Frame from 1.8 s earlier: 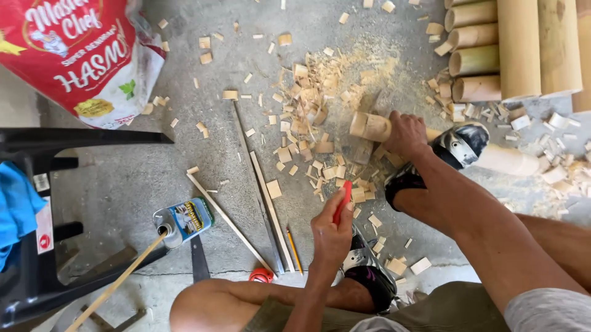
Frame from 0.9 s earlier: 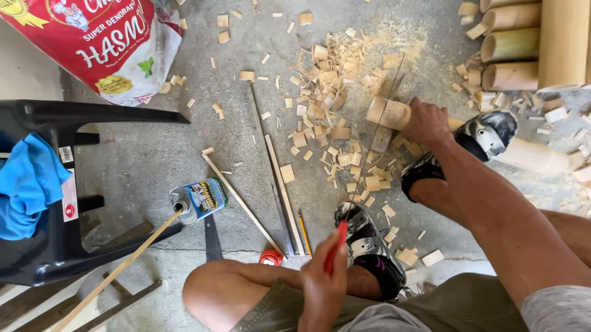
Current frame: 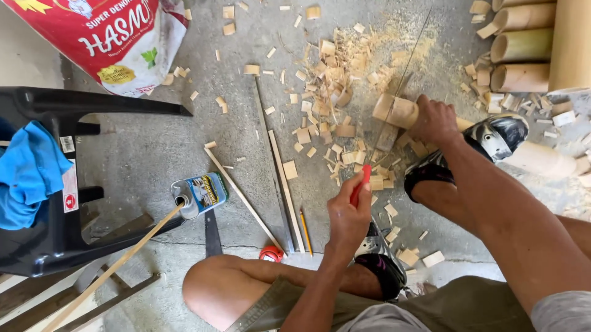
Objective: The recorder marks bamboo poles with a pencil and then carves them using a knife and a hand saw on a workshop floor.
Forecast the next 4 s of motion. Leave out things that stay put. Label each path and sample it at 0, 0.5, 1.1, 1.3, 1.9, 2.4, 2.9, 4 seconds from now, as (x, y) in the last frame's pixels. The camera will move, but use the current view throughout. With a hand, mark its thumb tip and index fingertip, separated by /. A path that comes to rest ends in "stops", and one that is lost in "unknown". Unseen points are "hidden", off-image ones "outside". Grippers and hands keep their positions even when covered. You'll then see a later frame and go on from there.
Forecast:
red-handled hand saw: (381, 129) (369, 158) (380, 125) (382, 127) (362, 182) (365, 173) (375, 141) (361, 181)
left hand: (368, 186)/(364, 174) (356, 212)/(353, 200) (365, 186)/(362, 175) (368, 185)/(364, 173) (348, 240)/(343, 225) (348, 237)/(344, 221) (361, 200)/(356, 189) (341, 251)/(334, 235)

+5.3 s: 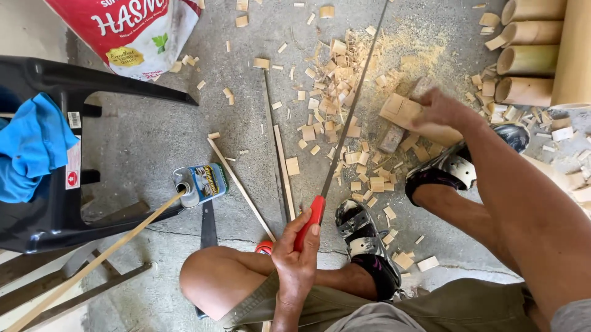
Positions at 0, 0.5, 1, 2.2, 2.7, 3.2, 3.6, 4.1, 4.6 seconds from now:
red-handled hand saw: (336, 155) (365, 161) (371, 164) (380, 158) (364, 191) (370, 188) (369, 185) (370, 156) (350, 163)
pale bamboo pole with saw cuts: (466, 145) (472, 139) stops
left hand: (314, 227)/(306, 211) (337, 230)/(330, 215) (345, 226)/(340, 213) (353, 219)/(349, 211) (345, 257)/(341, 243) (348, 255)/(341, 243) (349, 247)/(345, 235) (345, 229)/(340, 213) (329, 236)/(321, 221)
right hand: (409, 116)/(423, 95) (414, 144)/(427, 113) (415, 141)/(429, 113) (418, 137)/(423, 114) (419, 140)/(425, 110) (417, 140)/(424, 110) (418, 140)/(422, 112) (410, 134)/(427, 107) (410, 140)/(424, 108)

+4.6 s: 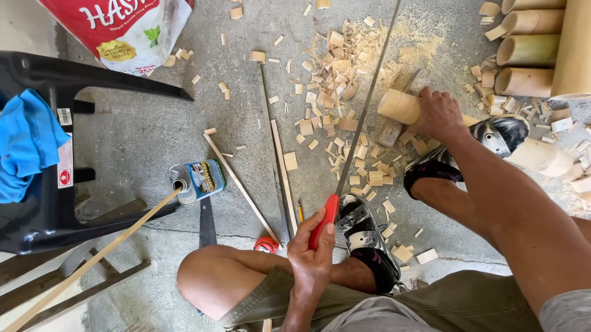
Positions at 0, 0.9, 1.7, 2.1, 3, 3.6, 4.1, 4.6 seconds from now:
red-handled hand saw: (351, 153) (374, 160) (372, 174) (369, 173) (388, 130) (368, 177) (371, 166) (384, 138)
left hand: (329, 227)/(321, 212) (353, 226)/(346, 213) (350, 238)/(344, 224) (345, 238)/(340, 226) (369, 184)/(365, 178) (345, 237)/(339, 226) (347, 231)/(343, 222) (365, 197)/(361, 189)
right hand: (410, 132)/(424, 99) (398, 114)/(418, 103) (399, 110)/(419, 104) (397, 112)/(418, 104) (416, 139)/(429, 112) (421, 136)/(431, 111) stops

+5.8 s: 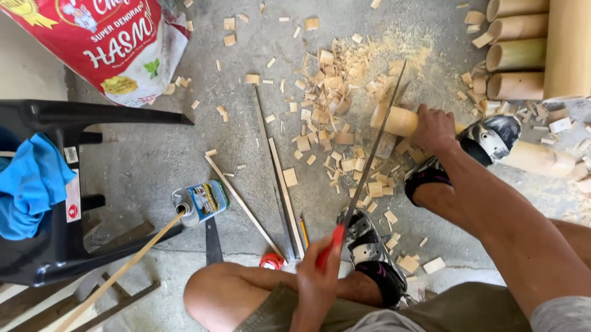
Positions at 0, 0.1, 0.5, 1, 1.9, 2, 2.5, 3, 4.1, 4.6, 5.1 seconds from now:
red-handled hand saw: (358, 188) (373, 144) (370, 156) (375, 139) (371, 147) (373, 150) (356, 190) (367, 153) (354, 201) (359, 165) (368, 154)
left hand: (336, 247)/(332, 237) (356, 200)/(352, 193) (348, 209)/(346, 201) (353, 193)/(350, 187) (350, 193)/(345, 187) (351, 196)/(346, 189) (334, 248)/(329, 238) (350, 209)/(346, 202) (334, 256)/(331, 245) (343, 221)/(338, 213) (355, 211)/(351, 201)

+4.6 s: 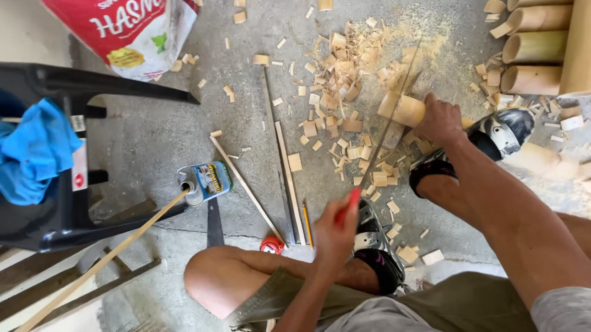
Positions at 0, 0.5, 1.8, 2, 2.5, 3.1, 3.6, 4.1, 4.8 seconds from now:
red-handled hand saw: (375, 154) (386, 143) (386, 135) (389, 136) (389, 141) (368, 194) (376, 164) (386, 138) (339, 156)
pale bamboo pole with saw cuts: (472, 129) (475, 137) (471, 132) (473, 136) (474, 139) (471, 135) (468, 130) (468, 139) (475, 147)
left hand: (353, 209)/(349, 201) (368, 200)/(363, 190) (367, 190)/(363, 185) (370, 188)/(366, 181) (370, 194)/(366, 189) (348, 255)/(341, 243) (357, 221)/(352, 211) (371, 195)/(366, 187) (318, 230)/(309, 215)
right hand: (420, 137)/(431, 113) (422, 141)/(432, 113) (414, 136)/(430, 111) (412, 141)/(430, 111) (415, 141)/(432, 110) (413, 141)/(429, 111) (411, 139)/(427, 109) (413, 143)/(427, 115) (413, 126)/(427, 104)

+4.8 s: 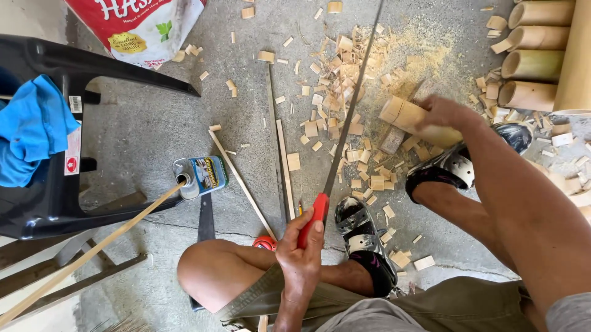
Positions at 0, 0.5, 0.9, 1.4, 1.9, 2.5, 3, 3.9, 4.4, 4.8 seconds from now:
red-handled hand saw: (339, 151) (363, 157) (372, 160) (375, 152) (369, 176) (380, 156) (382, 152) (357, 155) (325, 199) (336, 182)
pale bamboo pole with saw cuts: (469, 146) (469, 140) (470, 141) (469, 138) (472, 136) (468, 133) (465, 133) (473, 125) (456, 141) (463, 127)
left hand: (318, 226)/(308, 211) (336, 226)/(330, 213) (342, 223)/(337, 211) (347, 212)/(342, 202) (345, 240)/(340, 231) (362, 211)/(357, 204) (366, 211)/(361, 204) (328, 231)/(321, 215) (321, 237)/(317, 222) (323, 230)/(314, 218)
right hand: (409, 124)/(423, 103) (409, 144)/(428, 113) (424, 136)/(428, 114) (417, 135)/(428, 114) (419, 140)/(424, 115) (411, 141)/(421, 109) (411, 136)/(420, 107) (421, 126)/(439, 92) (462, 130)/(462, 137) (481, 121)/(467, 134)

